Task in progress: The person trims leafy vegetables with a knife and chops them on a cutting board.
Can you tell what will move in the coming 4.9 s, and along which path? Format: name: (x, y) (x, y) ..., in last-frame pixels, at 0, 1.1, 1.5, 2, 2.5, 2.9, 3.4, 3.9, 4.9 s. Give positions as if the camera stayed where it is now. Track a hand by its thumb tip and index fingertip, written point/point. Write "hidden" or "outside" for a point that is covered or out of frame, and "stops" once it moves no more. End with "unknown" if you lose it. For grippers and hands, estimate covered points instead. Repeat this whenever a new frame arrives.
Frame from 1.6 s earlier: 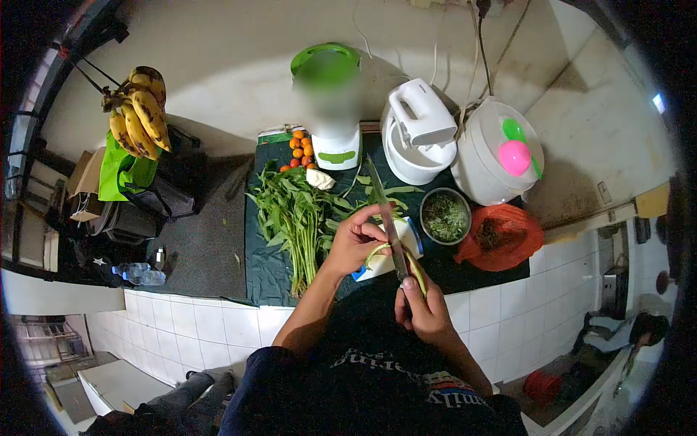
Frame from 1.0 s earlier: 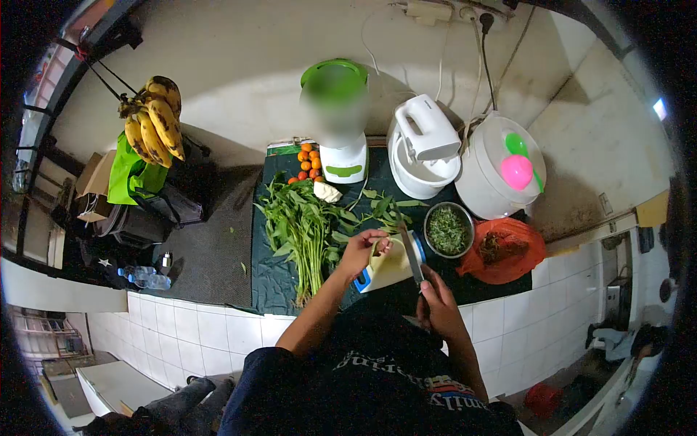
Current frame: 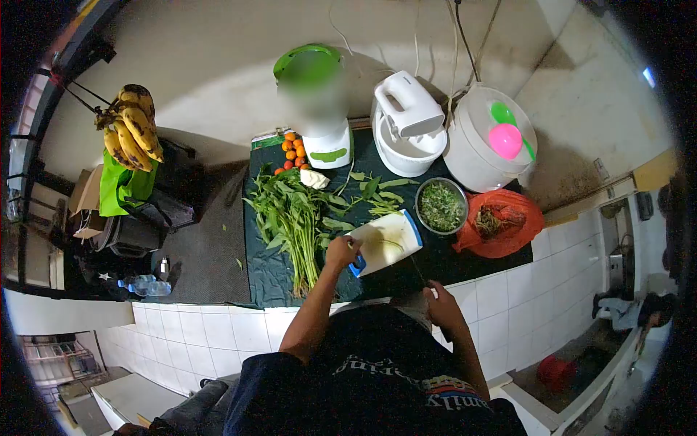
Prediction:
kitchen knife: (419, 274) (426, 265) (417, 268) (404, 268) (400, 266) (396, 246) (393, 244) (393, 244) (391, 235)
long green vegetable stem: (383, 240) (383, 227) (368, 231) stops
left hand: (362, 241)/(357, 246) (394, 242)/(390, 239) (372, 242)/(370, 242) (380, 241)/(380, 240) (383, 242)/(384, 237) stops
right hand: (428, 288)/(430, 279) (435, 286)/(441, 275) (423, 300)/(434, 276) (405, 289)/(413, 276) (403, 286)/(408, 273) (405, 276)/(407, 258) (398, 267)/(400, 246) (397, 274)/(398, 252) (395, 260)/(396, 237)

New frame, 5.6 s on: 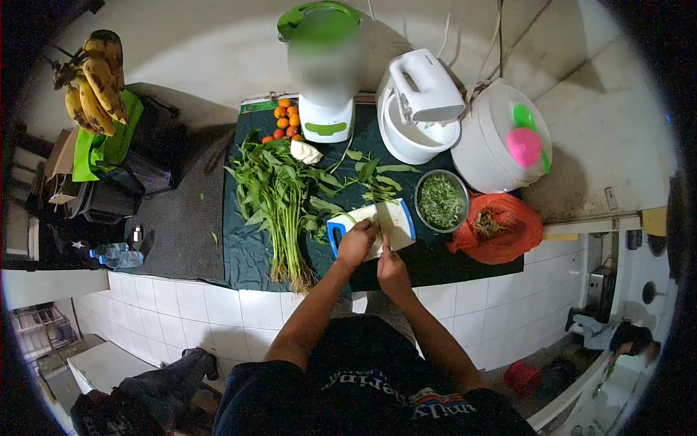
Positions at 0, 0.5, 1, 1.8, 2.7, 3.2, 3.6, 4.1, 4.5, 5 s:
left hand: (373, 236)/(375, 232) (374, 235)/(373, 229) (374, 238)/(373, 232) (370, 240)/(372, 232) (369, 244)/(370, 236) (365, 248)/(366, 241) (366, 246)/(370, 237) stops
right hand: (382, 258)/(388, 235) (381, 258)/(387, 233) (378, 259)/(387, 234) (376, 248)/(384, 224) (373, 250)/(382, 228) (374, 248)/(381, 226) (372, 255)/(381, 232) (373, 247)/(380, 225) stops

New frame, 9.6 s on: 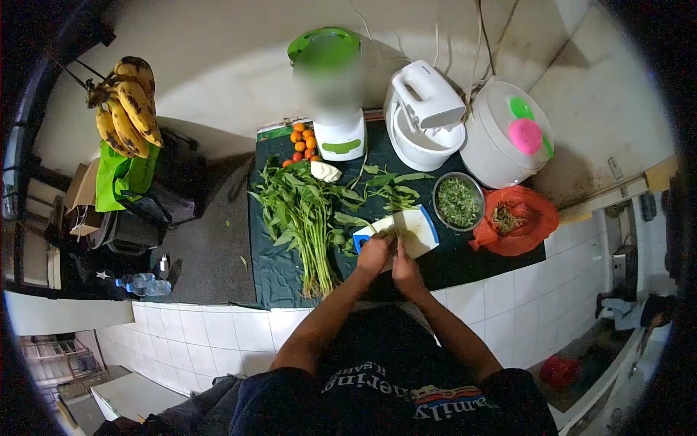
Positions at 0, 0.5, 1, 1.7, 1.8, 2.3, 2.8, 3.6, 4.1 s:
left hand: (391, 245)/(392, 240) (390, 245)/(391, 238) (388, 247)/(391, 238) (386, 250)/(390, 242) (386, 250)/(390, 243) (387, 248)/(389, 240) (387, 249)/(391, 239) (392, 265)/(387, 247) (379, 250)/(386, 235)

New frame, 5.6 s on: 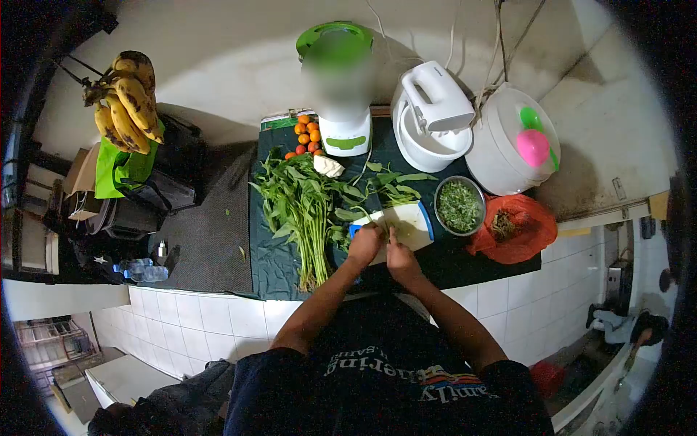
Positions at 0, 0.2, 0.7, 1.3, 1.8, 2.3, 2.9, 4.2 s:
kitchen knife: (389, 225) (388, 236) (389, 236) (387, 229) (383, 224) (386, 225) (393, 233) (401, 237)
left hand: (381, 237)/(380, 234) (381, 238)/(380, 236) (382, 235)/(381, 233) (382, 234)/(378, 231) (380, 234)/(376, 232) (379, 237)/(377, 232) (383, 243)/(381, 236) (371, 226)/(375, 220)
right hand: (389, 249)/(394, 229) (387, 258)/(392, 238) (388, 264)/(395, 241) (383, 255)/(390, 231) (385, 253)/(389, 230) (386, 253)/(391, 231) (394, 257)/(399, 238) (400, 262)/(406, 244)

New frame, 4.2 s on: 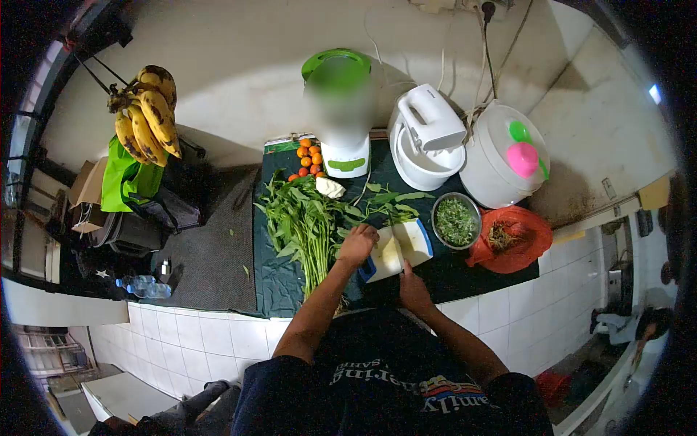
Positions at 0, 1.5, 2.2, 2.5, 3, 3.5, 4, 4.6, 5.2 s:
long green vegetable stem: (377, 240) (388, 242) stops
left hand: (372, 243)/(376, 238) (382, 251)/(386, 241) stops
right hand: (402, 276)/(406, 259) (400, 275)/(404, 260) (401, 276)/(405, 263) (400, 276)/(404, 263) (402, 277)/(403, 262) (398, 273)/(401, 256) (395, 271)/(399, 253) (392, 266)/(397, 247) (392, 260)/(397, 240)

